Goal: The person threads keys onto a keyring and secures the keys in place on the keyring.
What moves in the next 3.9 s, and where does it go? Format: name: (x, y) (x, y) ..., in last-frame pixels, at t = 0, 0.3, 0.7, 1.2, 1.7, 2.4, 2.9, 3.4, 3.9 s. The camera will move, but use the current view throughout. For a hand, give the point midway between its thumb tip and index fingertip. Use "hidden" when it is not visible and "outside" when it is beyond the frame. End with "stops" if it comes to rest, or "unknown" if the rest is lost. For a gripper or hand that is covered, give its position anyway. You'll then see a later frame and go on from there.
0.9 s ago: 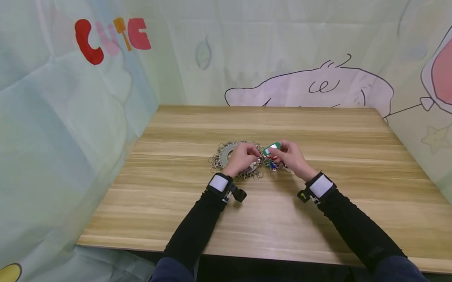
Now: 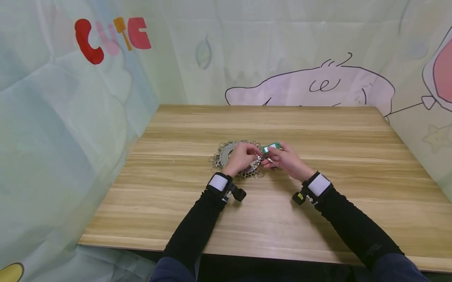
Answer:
metal keyring disc with clips and tagged keys: (238, 158) (238, 158) (239, 158) (239, 158) (240, 158) (241, 157) (242, 158) (245, 156) (257, 129)
key with green tag: (270, 148) (271, 148) (271, 148) (274, 154) (277, 176) (277, 176) (277, 176) (277, 176) (256, 168)
left hand: (250, 156) (251, 155) (251, 155) (250, 152) (237, 150) (244, 163) (220, 153) (224, 146) (249, 114)
right hand: (258, 148) (259, 148) (260, 148) (273, 147) (275, 150) (275, 157) (277, 158) (276, 158) (268, 149)

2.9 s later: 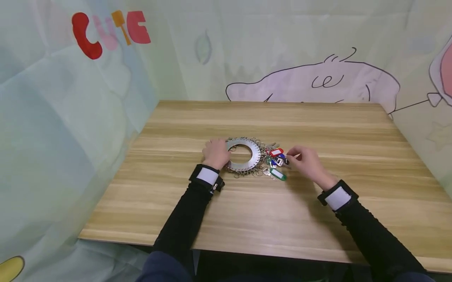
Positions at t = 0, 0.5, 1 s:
metal keyring disc with clips and tagged keys: (242, 155) (245, 153) (257, 126)
key with green tag: (277, 174) (277, 174) (256, 166)
left hand: (220, 150) (224, 144) (249, 111)
right hand: (278, 156) (277, 156) (268, 147)

